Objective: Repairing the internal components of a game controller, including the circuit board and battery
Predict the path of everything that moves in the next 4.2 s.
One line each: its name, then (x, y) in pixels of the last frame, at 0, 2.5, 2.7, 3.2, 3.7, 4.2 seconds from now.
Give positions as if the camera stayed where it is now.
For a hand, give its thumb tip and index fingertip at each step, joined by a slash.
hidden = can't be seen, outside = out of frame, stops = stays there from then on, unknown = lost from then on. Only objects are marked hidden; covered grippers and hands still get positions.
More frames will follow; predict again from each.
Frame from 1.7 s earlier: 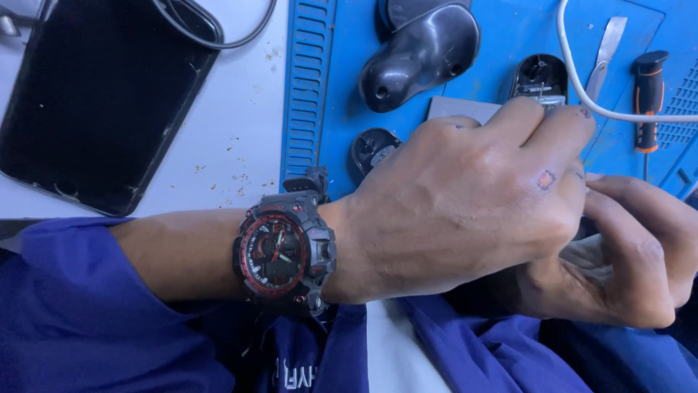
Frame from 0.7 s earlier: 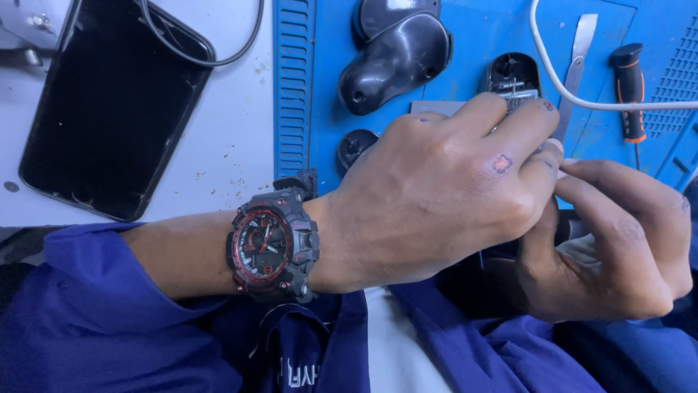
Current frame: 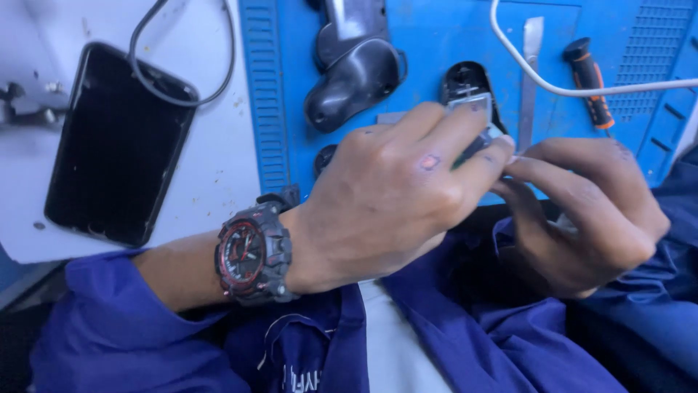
open game controller with green circuit board: (476, 129) (465, 112) (463, 134) (479, 114) (490, 121) (486, 120)
left hand: (486, 162)/(499, 140) (441, 165)/(458, 223) (437, 159)/(452, 218) (513, 151)/(496, 148) (512, 140)/(507, 141) (502, 134)/(500, 145)
right hand: (496, 166)/(511, 159) (453, 74)/(443, 56) (402, 81)/(390, 57) (489, 162)/(508, 138) (506, 176)/(537, 163) (508, 180)/(534, 161)

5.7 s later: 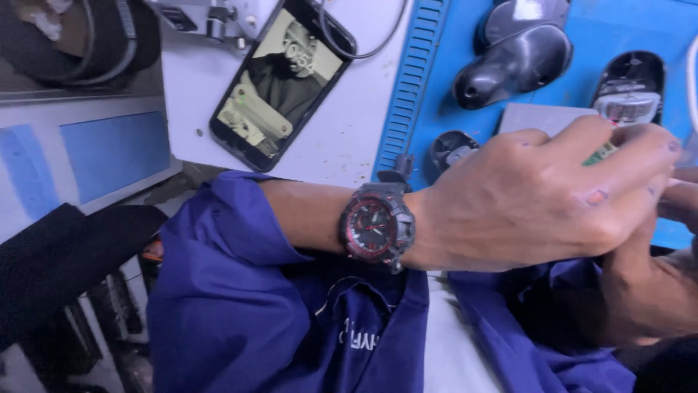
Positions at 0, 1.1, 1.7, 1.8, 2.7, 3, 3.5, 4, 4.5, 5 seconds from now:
open game controller with green circuit board: (619, 129) (616, 123) (613, 123) (613, 122) (659, 132) (633, 121) (632, 122) (641, 122) (637, 120) (619, 120)
small black plastic trigger piece: hidden hidden hidden hidden hidden hidden hidden (668, 198) (666, 194) (671, 184)
left hand: (616, 138)/(609, 183) (653, 134)/(614, 165) (636, 130)/(594, 177) (644, 131)/(593, 184) (683, 146)/(689, 149) (673, 142)/(654, 155) (652, 152)/(661, 152) (664, 156)/(666, 153) (667, 146)/(651, 156) (664, 136)/(624, 167)
right hand: (659, 185)/(643, 185) (657, 172)/(665, 188) (649, 170)/(663, 185) (646, 174)/(666, 188) (655, 193)/(692, 179) (660, 173)/(667, 189) (667, 174)/(664, 186) (658, 204)/(679, 210) (660, 207)/(678, 208) (655, 186)/(670, 195)

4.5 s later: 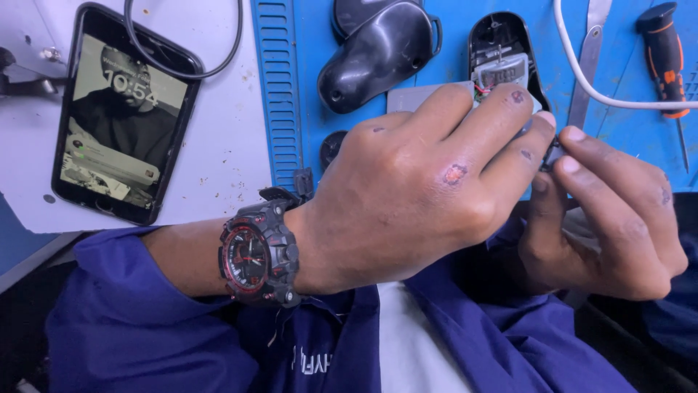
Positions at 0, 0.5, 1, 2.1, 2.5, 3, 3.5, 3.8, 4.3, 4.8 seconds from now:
open game controller with green circuit board: (502, 87) (492, 87) (483, 87) (475, 87) (489, 83) (494, 82) (505, 75) (498, 79) stops
left hand: (532, 112)/(524, 123) (528, 102)/(502, 139) (516, 95)/(483, 159) (475, 98)/(479, 159) (460, 103)/(474, 174) (505, 95)/(490, 146) (525, 89)/(502, 142) (530, 100)/(504, 146) (519, 98)/(499, 145) (514, 99)/(495, 153)
right hand: (550, 169)/(566, 166) (544, 146)/(555, 156) (539, 131)/(554, 171) (546, 115)/(543, 158) (513, 178)/(551, 148) (541, 129)/(545, 134) (568, 144)/(582, 147) (549, 155)/(564, 151) (559, 135)/(569, 154) (539, 135)/(558, 148)

